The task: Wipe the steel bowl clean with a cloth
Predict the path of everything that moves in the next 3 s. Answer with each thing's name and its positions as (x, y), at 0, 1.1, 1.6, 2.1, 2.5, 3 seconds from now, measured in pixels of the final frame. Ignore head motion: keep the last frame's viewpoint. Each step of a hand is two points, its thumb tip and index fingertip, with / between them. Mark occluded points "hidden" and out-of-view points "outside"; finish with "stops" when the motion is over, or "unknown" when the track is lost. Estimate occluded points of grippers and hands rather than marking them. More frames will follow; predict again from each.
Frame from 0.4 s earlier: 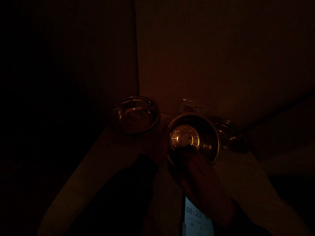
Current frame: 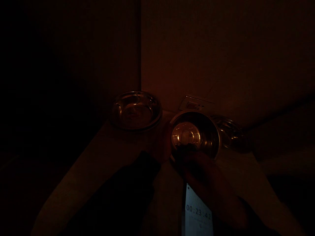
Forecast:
dark cloth: (182, 155) (182, 153) (181, 153) (181, 152) (183, 153) (202, 151)
left hand: (168, 123)/(178, 121) (167, 124)/(176, 124) stops
right hand: (183, 167)/(180, 163) (178, 160)/(181, 159) (179, 159)/(180, 157) (180, 160)/(181, 158) (182, 162)/(183, 160) (193, 172)/(188, 168)

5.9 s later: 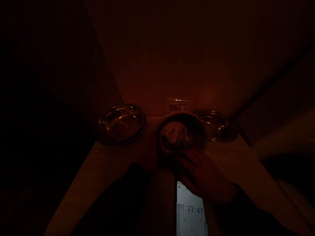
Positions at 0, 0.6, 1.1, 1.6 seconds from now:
dark cloth: (175, 157) (175, 156) (174, 156) (167, 156)
right hand: (181, 171)/(174, 158) (179, 170)/(173, 157) (178, 168)/(173, 158) (169, 167)/(165, 152)

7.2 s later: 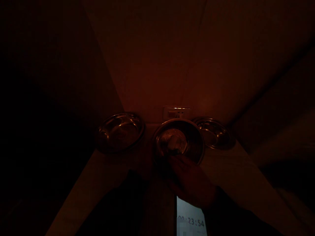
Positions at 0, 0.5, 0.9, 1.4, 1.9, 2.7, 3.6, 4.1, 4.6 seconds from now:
deep steel bowl: hidden (178, 146) (178, 146) (177, 147) (177, 146) (176, 144) (176, 145) (175, 147) (170, 144)
dark cloth: (169, 161) (171, 164) (162, 161) (170, 164) (170, 164) (160, 155) (162, 161) (171, 164) (161, 164)
right hand: (169, 178)/(165, 162) (169, 177)/(167, 165) (159, 175)/(156, 158) (171, 177)/(166, 163) (172, 178)/(168, 165) (158, 174)/(156, 154) (162, 178)/(156, 161) (172, 177)/(167, 164) (161, 174)/(158, 162)

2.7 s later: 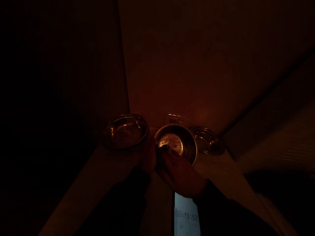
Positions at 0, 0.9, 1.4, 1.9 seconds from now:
dark cloth: (162, 155) (164, 160) (171, 164) (162, 163)
right hand: (160, 171)/(158, 154) (163, 175)/(159, 160) (171, 176)/(166, 164) (161, 173)/(160, 161)

